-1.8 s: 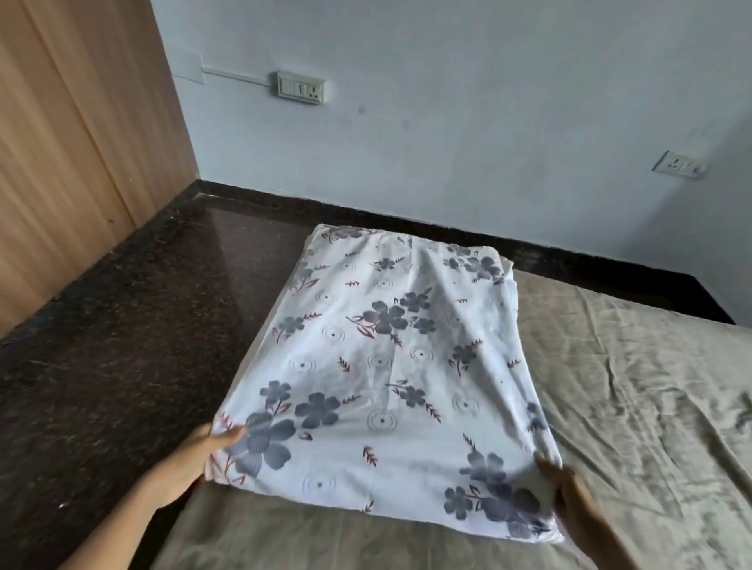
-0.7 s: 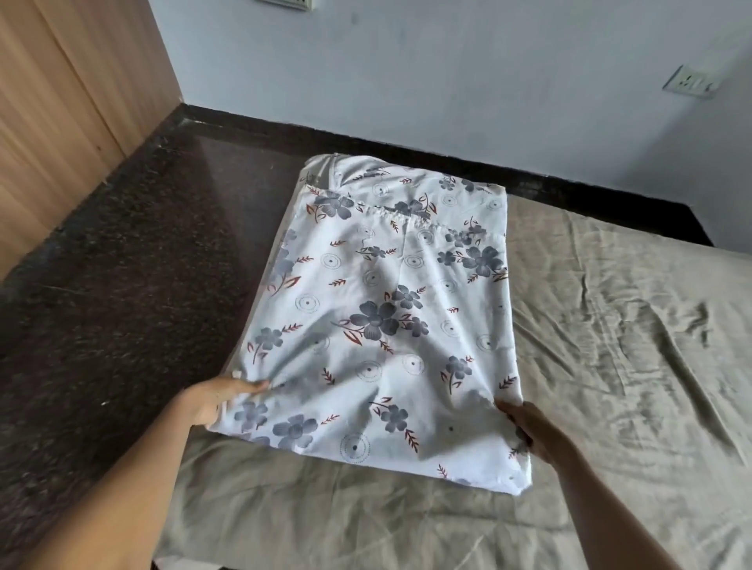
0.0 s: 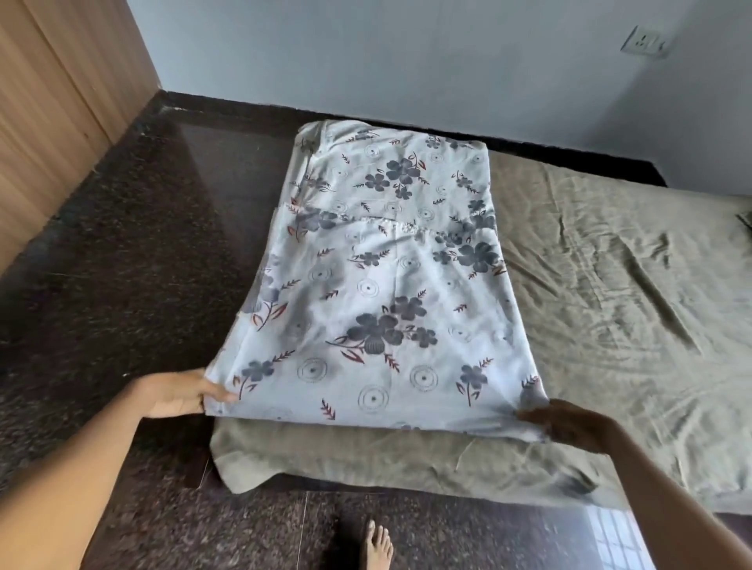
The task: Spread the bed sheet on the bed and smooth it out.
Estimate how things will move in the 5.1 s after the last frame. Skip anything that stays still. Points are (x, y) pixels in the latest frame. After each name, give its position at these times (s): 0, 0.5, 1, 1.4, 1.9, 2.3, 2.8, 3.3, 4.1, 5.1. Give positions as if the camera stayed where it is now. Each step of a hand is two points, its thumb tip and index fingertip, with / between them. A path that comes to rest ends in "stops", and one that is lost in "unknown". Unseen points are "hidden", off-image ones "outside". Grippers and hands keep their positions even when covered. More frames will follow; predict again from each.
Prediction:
white floral bed sheet: (385, 288) (379, 299) (383, 317) (382, 327) (384, 335) (383, 347) (385, 360) (381, 355) (384, 340) (383, 344)
left hand: (248, 399)/(257, 378) (248, 428)/(255, 410) (258, 447)/(259, 429) (262, 421)/(261, 417) (259, 432)/(267, 425) (270, 502)/(273, 469) (259, 552)/(251, 542) (256, 432)/(245, 433) (213, 420)/(209, 432) (213, 438)/(195, 444)
right hand: (514, 417)/(514, 420) (504, 438)/(511, 440) (506, 435)/(505, 446) (501, 412)/(505, 421) (500, 414)/(502, 425) (515, 472)/(516, 477) (522, 493)/(516, 495) (511, 440)/(523, 441) (552, 437)/(548, 442) (549, 440)/(554, 440)

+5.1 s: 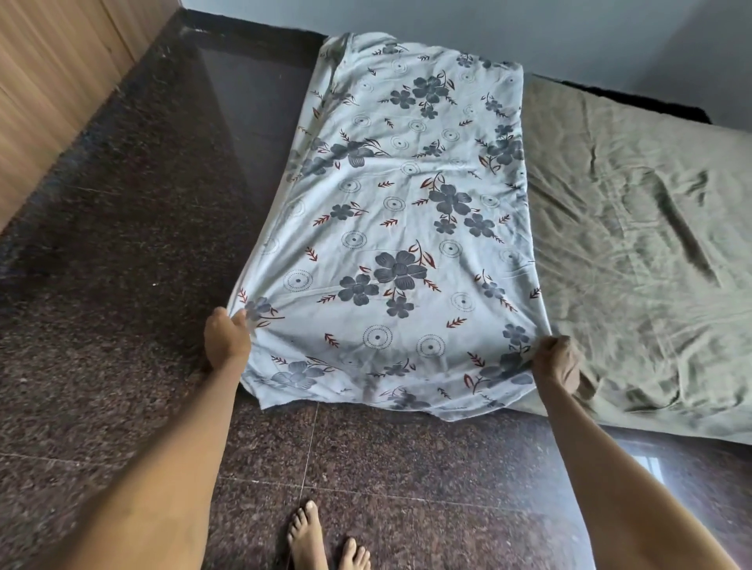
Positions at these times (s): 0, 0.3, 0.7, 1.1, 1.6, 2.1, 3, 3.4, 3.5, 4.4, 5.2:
white floral bed sheet: (399, 241) (400, 233) (400, 231) (399, 229) (399, 214) (390, 177) (401, 92) (401, 70) (398, 64) (382, 54) (388, 89)
left hand: (238, 314)/(222, 319) (327, 315)/(315, 289) (335, 306)/(317, 279) (312, 281)/(298, 256) (330, 253)/(330, 240) (330, 181)/(336, 161) (354, 36)/(346, 34) (358, 30)/(357, 34) (353, 23)/(356, 26) (334, 17)/(336, 12) (334, 34)/(333, 42)
right hand: (553, 342)/(558, 345) (472, 316)/(485, 297) (482, 311)/(506, 305) (458, 299)/(476, 289) (382, 256)/(401, 241) (341, 195)/(370, 199) (356, 53)/(376, 57) (333, 43)/(351, 57) (343, 47)/(350, 55) (329, 42)/(331, 42) (292, 83)/(318, 83)

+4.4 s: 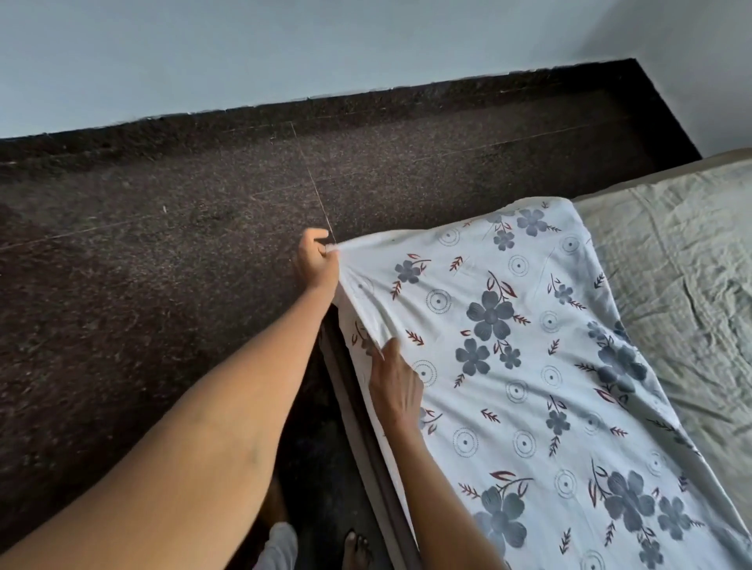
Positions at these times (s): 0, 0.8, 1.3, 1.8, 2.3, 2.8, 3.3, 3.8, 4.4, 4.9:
white floral bed sheet: (529, 405) (540, 433) (539, 432) (544, 465) (542, 484) (548, 511) (548, 525) (560, 518) (538, 479) (500, 365)
left hand: (335, 257)/(328, 239) (349, 287)/(342, 285) (351, 316)/(342, 332) (396, 392)/(368, 394) outside outside outside (445, 527)/(408, 514) (393, 374)/(362, 378) (359, 258)/(346, 265)
right hand: (381, 349)/(390, 353) (358, 445)/(385, 406) unknown

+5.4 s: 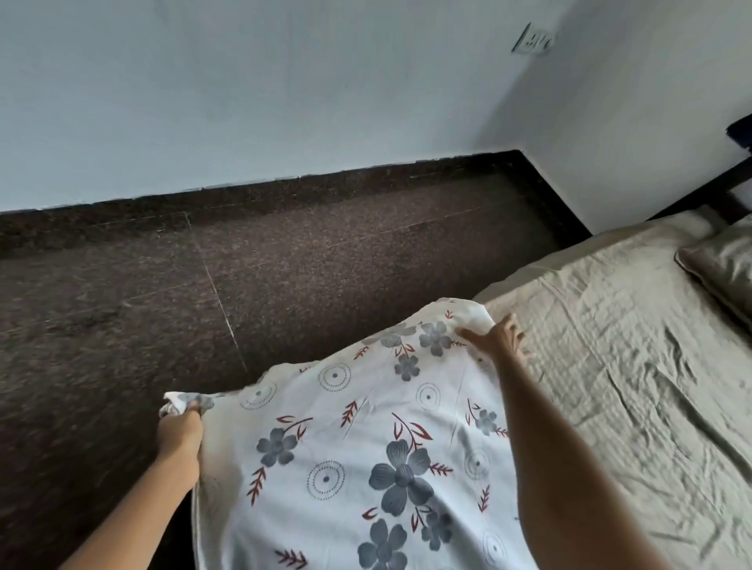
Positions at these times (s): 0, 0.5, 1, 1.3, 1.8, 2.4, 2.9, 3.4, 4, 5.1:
white floral bed sheet: (376, 464) (372, 421) (380, 369) (348, 359) (342, 411) (350, 430) (352, 398) (327, 388) (351, 448) (418, 554)
left hand: (196, 402)/(197, 409) (157, 353)/(154, 365) (163, 287)/(163, 291) (129, 291)/(124, 292) (177, 338)/(172, 359) (172, 371)/(166, 382) (138, 334)/(136, 340) (156, 327)/(134, 349) (171, 394)/(161, 411) (278, 454)/(256, 410)
right hand: (453, 327)/(503, 323) (518, 251)/(511, 266) (531, 200)/(526, 217) (479, 202)/(476, 218) (414, 263)/(429, 258) (463, 281)/(467, 292) (471, 229)/(477, 246) (406, 239)/(422, 248) (449, 300)/(463, 311) (468, 421)/(484, 393)

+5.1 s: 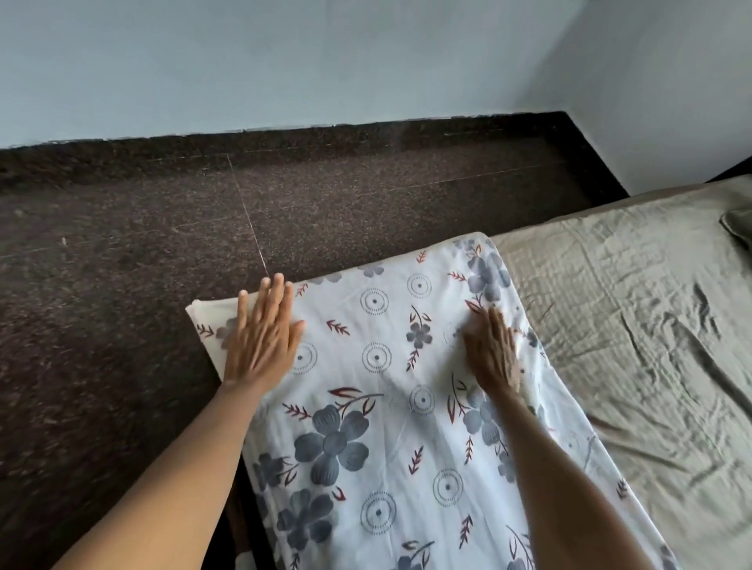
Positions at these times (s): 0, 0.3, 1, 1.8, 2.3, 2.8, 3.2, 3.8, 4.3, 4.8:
white floral bed sheet: (411, 423) (414, 439) (420, 458) outside outside outside outside outside outside outside
left hand: (297, 322)/(280, 288) (311, 338)/(296, 301) (314, 338)/(291, 305) outside outside outside outside outside outside outside
right hand: (469, 328)/(489, 309) (489, 356)/(515, 346) (547, 399)/(556, 392) outside/(589, 567) outside outside outside outside outside outside

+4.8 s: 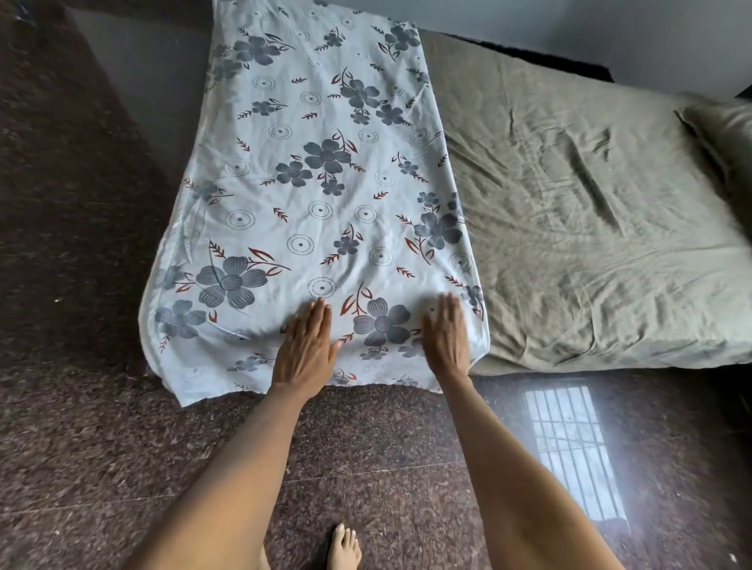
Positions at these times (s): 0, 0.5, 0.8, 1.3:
left hand: (342, 335)/(325, 299) (343, 321)/(331, 290) (273, 310)/(245, 287) (236, 310)/(182, 303)
right hand: (428, 312)/(446, 295) (365, 304)/(374, 287) (394, 295)/(420, 280) (427, 302)/(458, 302)

